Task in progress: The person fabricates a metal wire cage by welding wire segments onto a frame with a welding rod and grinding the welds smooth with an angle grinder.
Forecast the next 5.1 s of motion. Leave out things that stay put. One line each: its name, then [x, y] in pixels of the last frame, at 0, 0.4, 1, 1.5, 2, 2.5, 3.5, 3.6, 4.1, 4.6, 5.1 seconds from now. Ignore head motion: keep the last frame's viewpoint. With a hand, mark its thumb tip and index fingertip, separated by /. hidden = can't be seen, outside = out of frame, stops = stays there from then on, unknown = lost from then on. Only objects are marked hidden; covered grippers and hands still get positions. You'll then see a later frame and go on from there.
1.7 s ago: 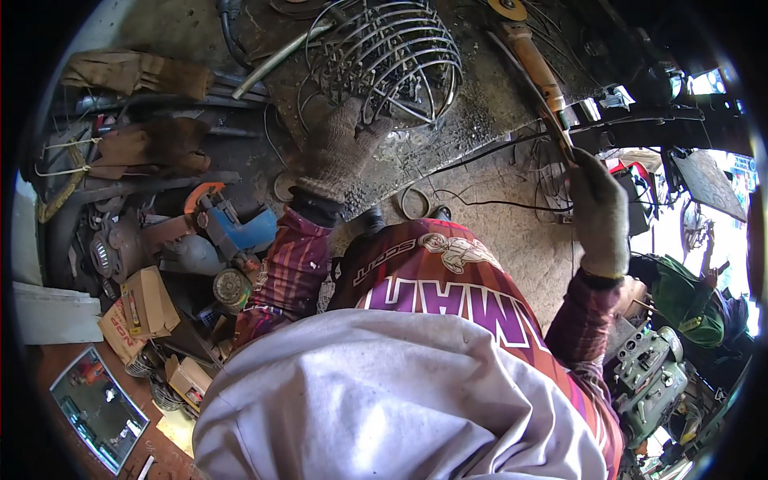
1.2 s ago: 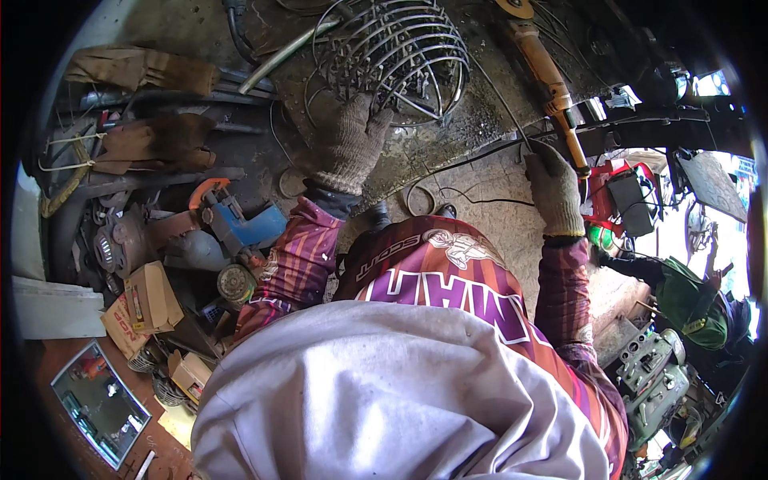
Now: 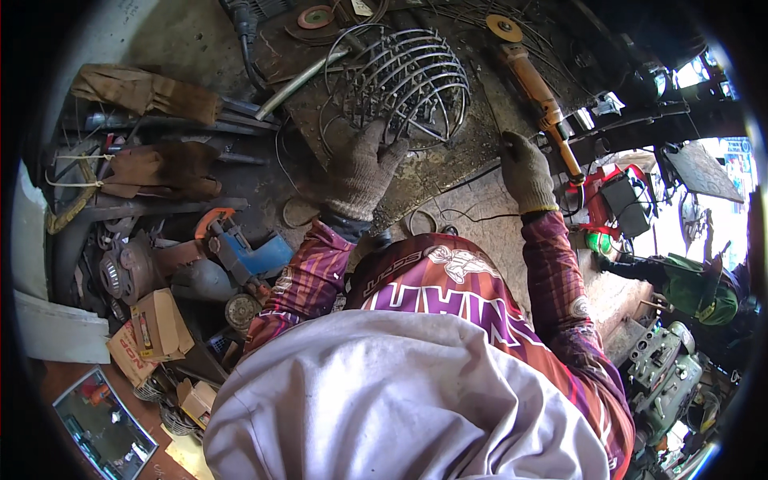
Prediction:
thin metal rod: [487, 102] [498, 126] stops
metal-handled hammer: [300, 79] [300, 79] [311, 49] [326, 33] [293, 50] [297, 18] [506, 127] [496, 157] [411, 199] [396, 199] [418, 215]
left hand: [408, 144]/[395, 131] [289, 98]/[277, 78] [282, 89]/[280, 95] [262, 75]/[252, 56] [226, 91]/[221, 76] [215, 22]/outside [440, 164]/[430, 137] [453, 212]/[454, 181] [361, 93]/[351, 71] [360, 96]/[351, 91] [360, 97]/[355, 86]
right hand: [506, 145]/[507, 134] [501, 148]/[515, 135] [485, 191]/[506, 171] [496, 204]/[509, 185] [510, 189]/[517, 171] [505, 183]/[511, 164] [511, 122]/[511, 99] [524, 145]/[523, 124] [426, 184]/[416, 179] [413, 184]/[403, 179] [445, 194]/[433, 187]

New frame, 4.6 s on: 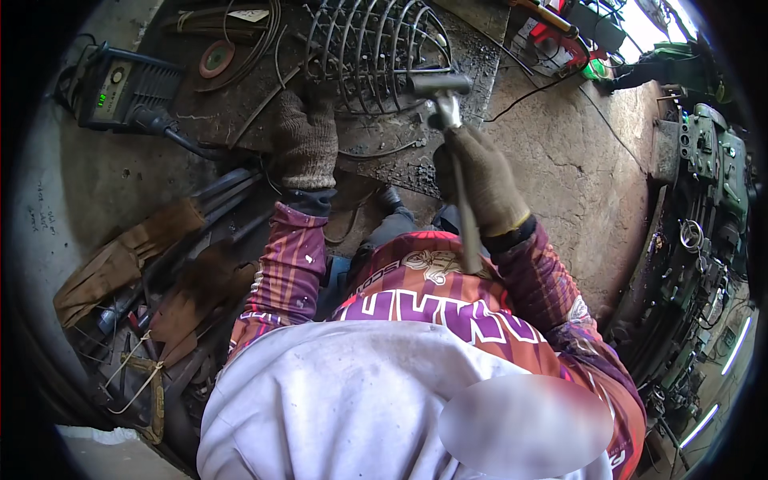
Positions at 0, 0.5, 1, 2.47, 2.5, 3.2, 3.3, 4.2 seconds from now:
thin metal rod: [494, 44] [494, 44] hidden [456, 13] [457, 12] [480, 44] [479, 37] [457, 49]
metal-handled hammer: [457, 156] [483, 156] [487, 140] [245, 84] [243, 88] [255, 103] stops
left hand: [327, 87]/[311, 89] [327, 87]/[309, 84] [369, 125]/[347, 98] [248, 132]/[232, 137] [250, 137]/[232, 143] [416, 105]/[402, 126] [416, 109]/[405, 128] [410, 111]/[402, 125]
right hand: [452, 129]/[434, 131] [485, 119]/[466, 119] [493, 119]/[470, 103] [505, 50]/[494, 41] [511, 52]/[500, 44] [580, 50]/[562, 38] [579, 43]/[560, 30] [547, 42]/[523, 32]

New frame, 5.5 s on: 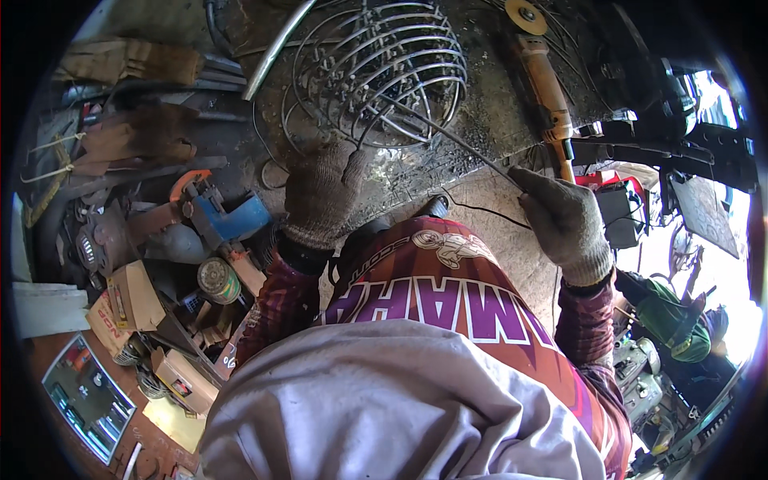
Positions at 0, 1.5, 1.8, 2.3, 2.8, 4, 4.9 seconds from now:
thin metal rod: [452, 137] [605, 264] [590, 267] [607, 258] [628, 269] [456, 125] [449, 121]
welding electrode holder with electrode: hidden [653, 114] [656, 107] [709, 207] [660, 243] [242, 200] [265, 176]
left hand: [365, 156]/[350, 151] [627, 140]/[616, 122] [634, 132]/[626, 116] [689, 218]/[684, 218] [619, 302]/[622, 284] [296, 260]/[281, 220] [303, 252]/[290, 209]
right hand: [532, 198]/[519, 172] [575, 295]/[571, 286] [562, 296]/[561, 288] [580, 286]/[579, 277] [594, 299]/[597, 285] [522, 192]/[513, 167] [511, 193]/[504, 168]

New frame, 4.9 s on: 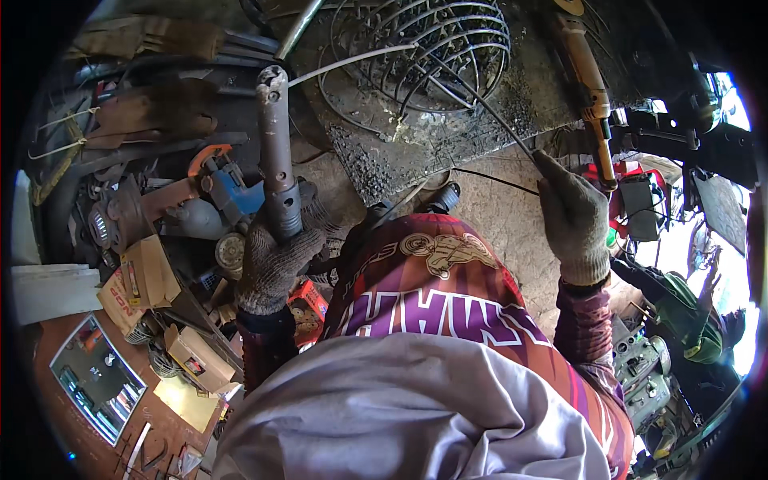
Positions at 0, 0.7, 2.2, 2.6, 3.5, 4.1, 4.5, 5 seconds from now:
thin metal rod: [480, 101] [483, 106] [479, 113] [477, 111] [477, 111] [478, 110] [496, 136] [482, 114]
welding electrode holder with electrode: [277, 158] [280, 161] [283, 162] [289, 160] [296, 161] [296, 154] [280, 138] [285, 124]
left hand: [320, 240]/[306, 193] [319, 236]/[309, 215] [325, 232]/[310, 194] [326, 238]/[311, 192] [328, 233]/[315, 201] [321, 229]/[309, 195] [295, 215]/[289, 185] [289, 211]/[272, 145]
right hand: [546, 183]/[540, 155] [543, 184]/[536, 157] [535, 208]/[530, 172] [532, 198]/[529, 166] [531, 196]/[527, 166] [531, 197]/[528, 165] [533, 200]/[526, 168] [534, 199]/[529, 162]

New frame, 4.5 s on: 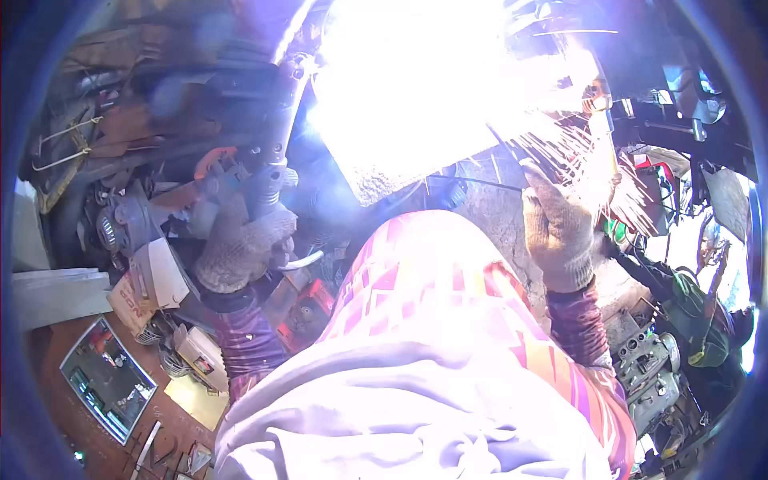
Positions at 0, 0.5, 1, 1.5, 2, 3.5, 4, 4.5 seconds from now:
thin metal rod: [493, 132] [477, 109] stops
welding electrode holder with electrode: [276, 142] [280, 128] [262, 133] [275, 137] [280, 135] [286, 136] [283, 138] [252, 130]
left hand: [292, 217]/[287, 187] [285, 213]/[269, 149] [253, 205]/[267, 168] [288, 212]/[281, 169] [294, 209]/[294, 180] [302, 211]/[297, 182] [299, 204]/[295, 176] [274, 202]/[261, 167]

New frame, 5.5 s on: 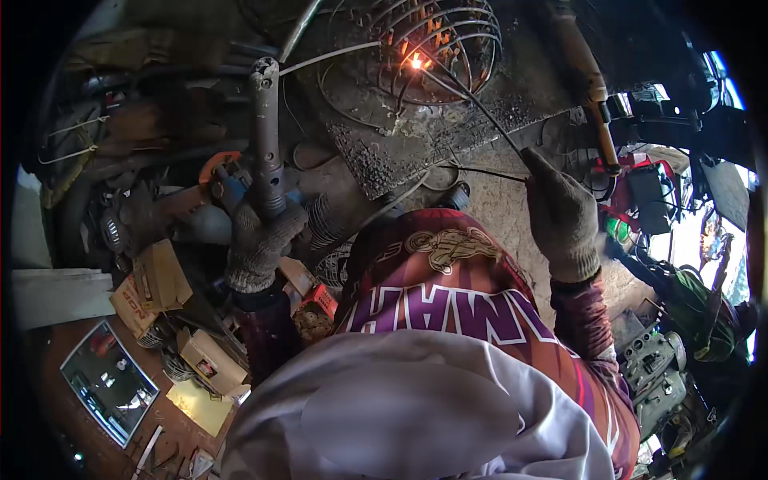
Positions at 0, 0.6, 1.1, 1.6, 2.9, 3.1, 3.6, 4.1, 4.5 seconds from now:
thin metal rod: [475, 100] [470, 130] [461, 126] [457, 122] [462, 114] [460, 115] [558, 73] [524, 62] [540, 85]
welding electrode holder with electrode: [265, 142] [264, 149] [269, 149] [265, 155] [263, 160] [261, 161] [260, 153] [347, 103] [507, 97]
left hand: [299, 212]/[291, 181] [299, 217]/[289, 183] [300, 220]/[288, 186] [298, 222]/[289, 187] [296, 228]/[287, 189] [299, 232]/[291, 192] [305, 227]/[292, 186] [381, 209]/[373, 157] [480, 194]/[476, 165]
right hand: [532, 181]/[526, 153] [543, 210]/[534, 179] [534, 210]/[524, 170] [537, 197]/[521, 158] [549, 179]/[531, 147] [541, 185]/[524, 151] [588, 147]/[588, 129] [539, 107]/[538, 98] [547, 113]/[557, 92]

